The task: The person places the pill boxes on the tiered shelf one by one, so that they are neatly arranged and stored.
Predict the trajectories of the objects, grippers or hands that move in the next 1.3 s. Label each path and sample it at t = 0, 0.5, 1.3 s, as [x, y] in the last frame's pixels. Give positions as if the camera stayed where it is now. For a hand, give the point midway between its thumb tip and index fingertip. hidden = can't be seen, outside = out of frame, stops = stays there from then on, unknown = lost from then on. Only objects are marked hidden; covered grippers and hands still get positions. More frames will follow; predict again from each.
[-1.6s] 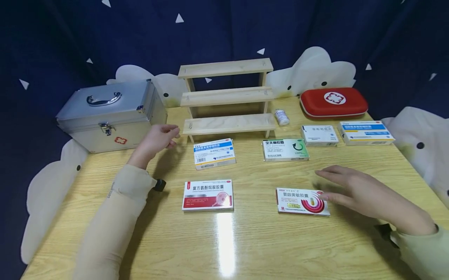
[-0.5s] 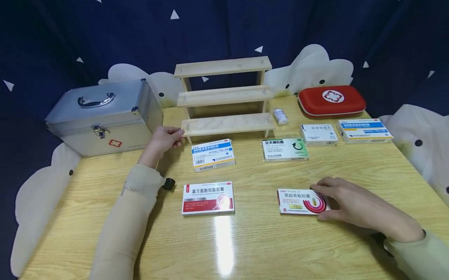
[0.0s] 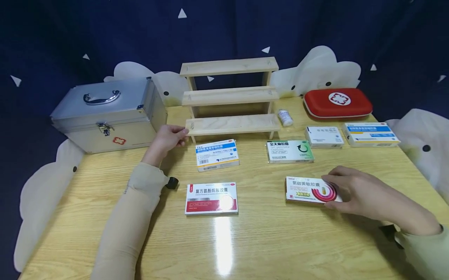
white pill box with red swirl: [313, 191] [305, 155] [262, 81]
right hand: [325, 192] [317, 159] [274, 83]

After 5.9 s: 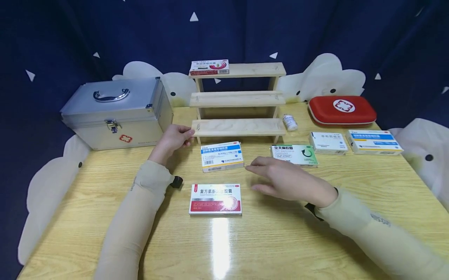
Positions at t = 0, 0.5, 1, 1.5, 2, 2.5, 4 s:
white pill box with wide red band: [215, 199] [215, 199] [216, 199] [217, 200] [232, 194] [264, 180] [281, 73]
right hand: [249, 179] [238, 197] [234, 200] [235, 200] [250, 193] [284, 178] [301, 72]

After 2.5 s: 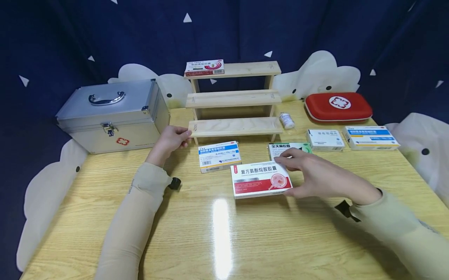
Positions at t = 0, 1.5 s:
white pill box with wide red band: [261, 179] [276, 71]
right hand: [281, 176] [296, 70]

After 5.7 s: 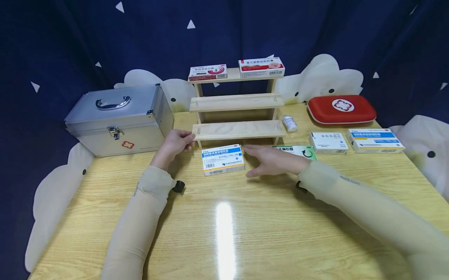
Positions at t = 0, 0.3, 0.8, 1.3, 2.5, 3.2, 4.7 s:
white pill box with blue and yellow stripes: [223, 159] [223, 159] [218, 163] [217, 167] [236, 149] [227, 110] [212, 100]
right hand: [246, 161] [242, 159] [235, 158] [234, 164] [255, 147] [247, 110] [228, 98]

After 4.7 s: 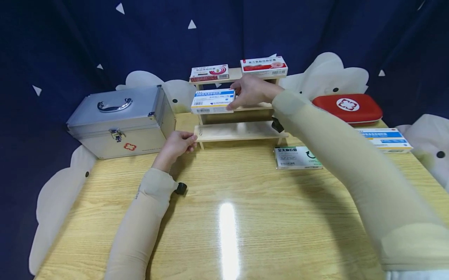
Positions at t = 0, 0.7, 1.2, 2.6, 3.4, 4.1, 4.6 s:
right hand: [230, 99] [229, 101] [228, 99] [270, 106] [312, 142] [309, 155] [308, 157]

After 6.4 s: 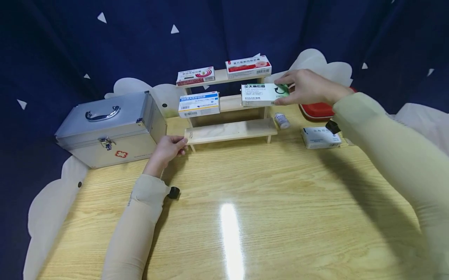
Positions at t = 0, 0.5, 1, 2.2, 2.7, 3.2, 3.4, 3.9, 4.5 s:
green and white pill box: [265, 94] [257, 97] stops
right hand: [276, 93] [267, 95] [263, 98] [286, 93] [328, 111] [337, 130] [336, 134] [335, 135] [332, 137]

